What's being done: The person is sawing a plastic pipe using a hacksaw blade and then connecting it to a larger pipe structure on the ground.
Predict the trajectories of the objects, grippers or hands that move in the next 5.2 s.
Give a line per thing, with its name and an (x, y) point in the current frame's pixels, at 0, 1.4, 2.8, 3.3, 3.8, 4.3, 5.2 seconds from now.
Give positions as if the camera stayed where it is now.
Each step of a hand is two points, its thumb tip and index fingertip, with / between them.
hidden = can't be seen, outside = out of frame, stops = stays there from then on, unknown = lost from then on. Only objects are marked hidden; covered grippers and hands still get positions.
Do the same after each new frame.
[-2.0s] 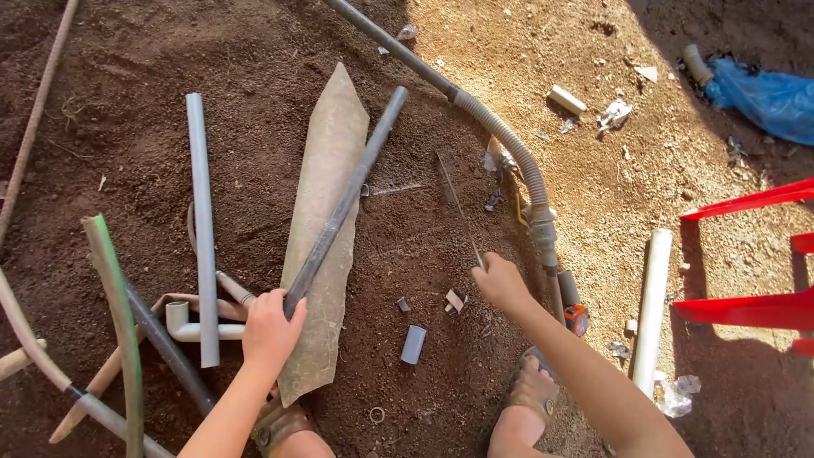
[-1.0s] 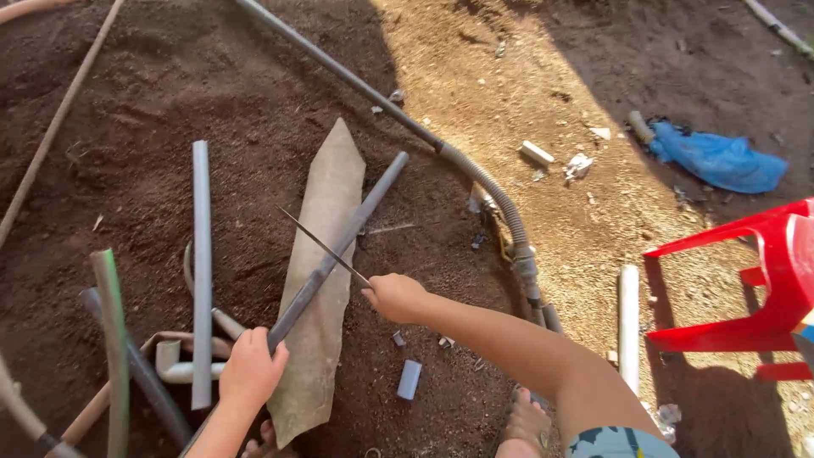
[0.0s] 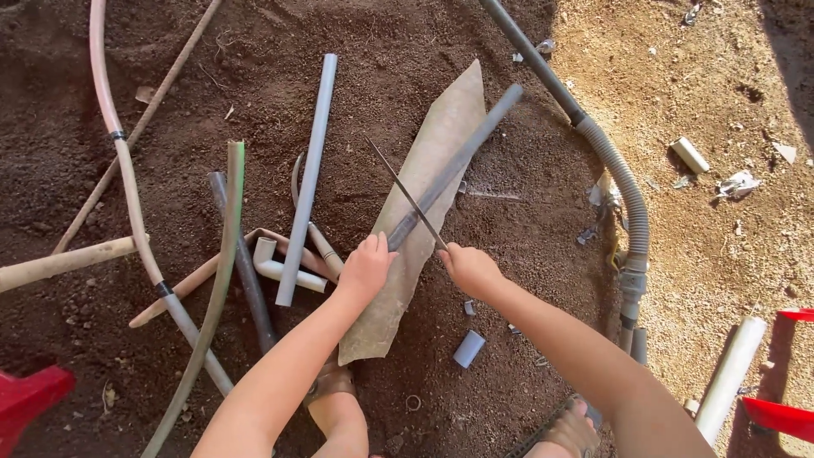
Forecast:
thin hacksaw blade: (407, 193) (424, 226) (425, 228) (455, 257) (414, 221) (410, 213) (430, 234)
left hand: (395, 254)/(381, 233) (399, 243)/(399, 217) (396, 243)/(389, 218) stops
right hand: (445, 252)/(455, 263) (466, 281)/(473, 293) (470, 277)/(473, 290) (508, 318)/(513, 323) (460, 279)/(466, 284) (450, 266)/(457, 274) (471, 285)/(476, 295)

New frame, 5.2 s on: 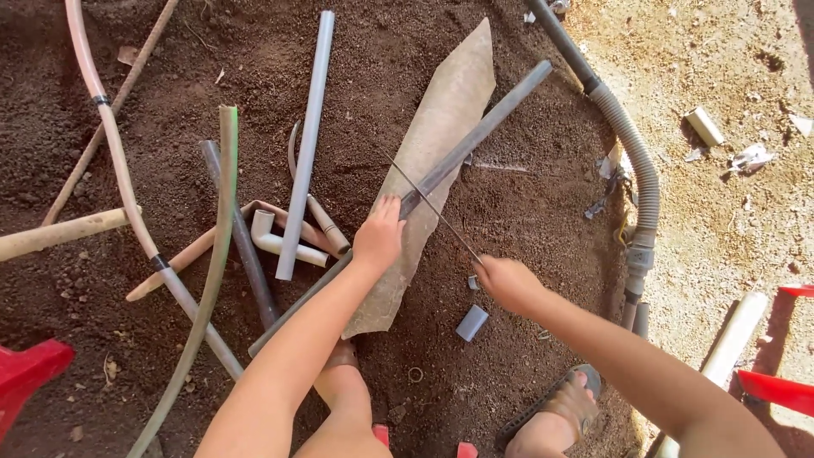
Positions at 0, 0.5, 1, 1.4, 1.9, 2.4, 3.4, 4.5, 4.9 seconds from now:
thin hacksaw blade: (438, 212) (403, 174) (451, 230) (423, 200) (418, 195) (460, 240) (427, 208) (423, 202) (423, 202)
right hand: (479, 267)/(483, 276) (444, 230)/(449, 244) (496, 293)/(499, 303) (462, 259)/(469, 271) (463, 247)/(471, 260) (509, 304)/(517, 313) (469, 259)/(477, 277) stops

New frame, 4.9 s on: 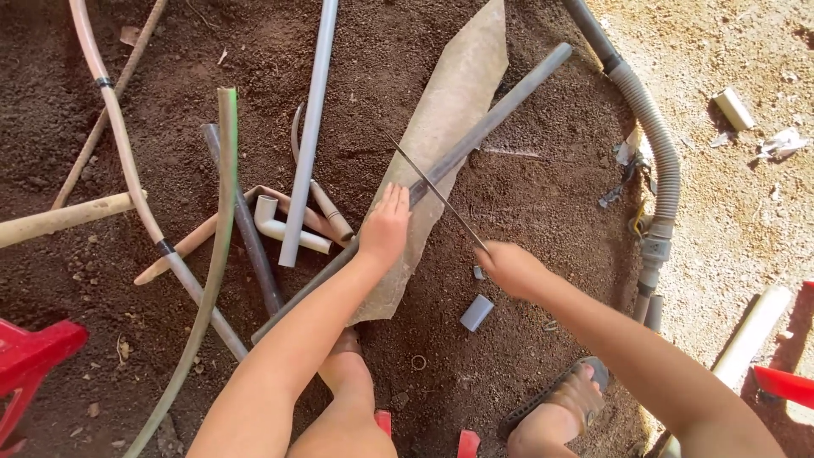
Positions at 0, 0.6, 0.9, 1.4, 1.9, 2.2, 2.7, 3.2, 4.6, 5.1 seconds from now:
thin hacksaw blade: (435, 190) (456, 220) (411, 161) (434, 190) (461, 220) (425, 181) (470, 227) (414, 169) (446, 203) (418, 168)
right hand: (479, 254)/(482, 267) (500, 286)/(495, 300) (450, 220)/(453, 238) (478, 253)/(480, 269) (502, 283)/(508, 304) (464, 238)/(472, 258) (514, 280)/(519, 295) (462, 224)/(464, 241) (480, 258)/(478, 274) (456, 230)/(455, 248)

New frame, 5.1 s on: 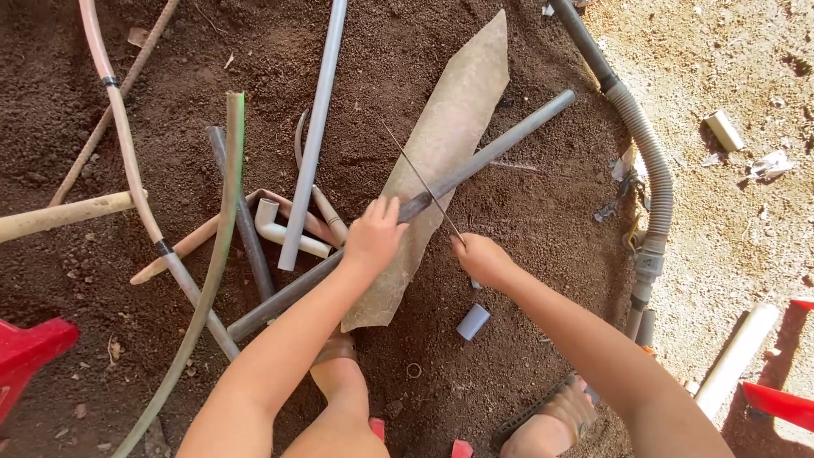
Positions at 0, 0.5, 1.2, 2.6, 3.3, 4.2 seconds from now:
long dark gray plastic pipe: (403, 214) (404, 218) (407, 215) (413, 217) (412, 215) (412, 200)
thin hacksaw blade: (422, 181) (418, 180) (451, 224) (442, 213) (430, 194) (463, 207)
left hand: (404, 222)/(395, 196) (365, 259)/(339, 275) (365, 257)/(344, 275) (370, 262)/(348, 285) (372, 263)/(350, 282) (375, 232)/(350, 254)
right hand: (457, 243)/(456, 260) (452, 244)/(454, 260) (492, 286)/(488, 299) (481, 267)/(480, 287) (469, 247)/(470, 266) (504, 264)/(505, 283)

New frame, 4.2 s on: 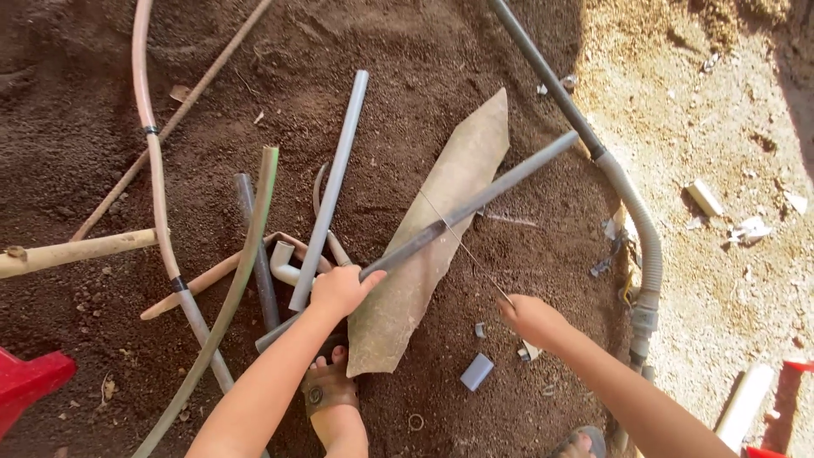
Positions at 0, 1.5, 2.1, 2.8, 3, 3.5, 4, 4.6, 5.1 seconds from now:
long dark gray plastic pipe: (418, 242) (424, 231) (418, 228) (421, 230) (423, 232) (414, 228) (407, 217) (417, 230) (418, 234)
thin hacksaw blade: (466, 249) (480, 266) (458, 237) (457, 240) (488, 270) (460, 242) (480, 260) (465, 237) (436, 214)
right hand: (505, 305)/(507, 324) (516, 328)/(516, 342) (491, 292)/(493, 312) (494, 321)/(504, 322) (525, 327)/(531, 351) (497, 301)/(500, 319) (520, 316)/(519, 337) (497, 297)/(495, 310) (472, 267)/(471, 281)

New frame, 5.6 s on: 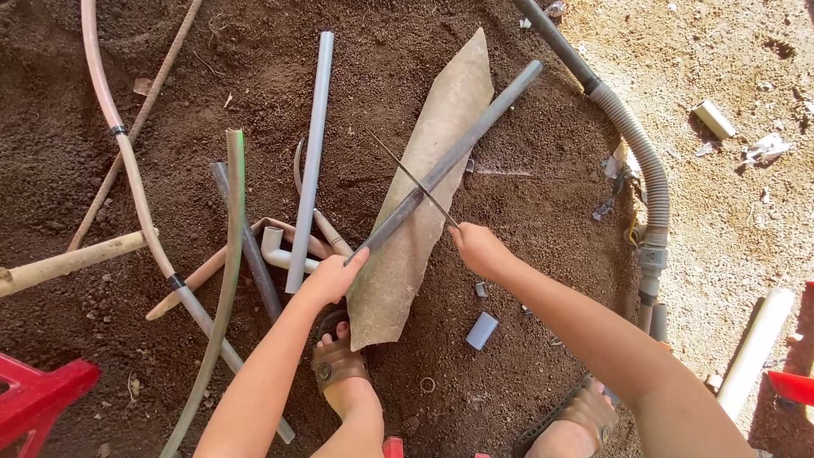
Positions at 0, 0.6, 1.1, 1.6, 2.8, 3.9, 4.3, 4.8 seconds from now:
long dark gray plastic pipe: (407, 206) (407, 208) (407, 207) (404, 210) (401, 223) stops
thin hacksaw blade: (416, 182) (453, 215) (445, 212) (416, 184) (447, 212) (451, 221) (434, 199) (473, 234)
right hand: (455, 229)/(458, 250) (501, 266)/(508, 285) (488, 268)/(498, 275) (454, 232)/(464, 247) (488, 262)/(497, 276) (492, 277)/(499, 288) (469, 247)/(477, 259) (517, 285)/(527, 297)

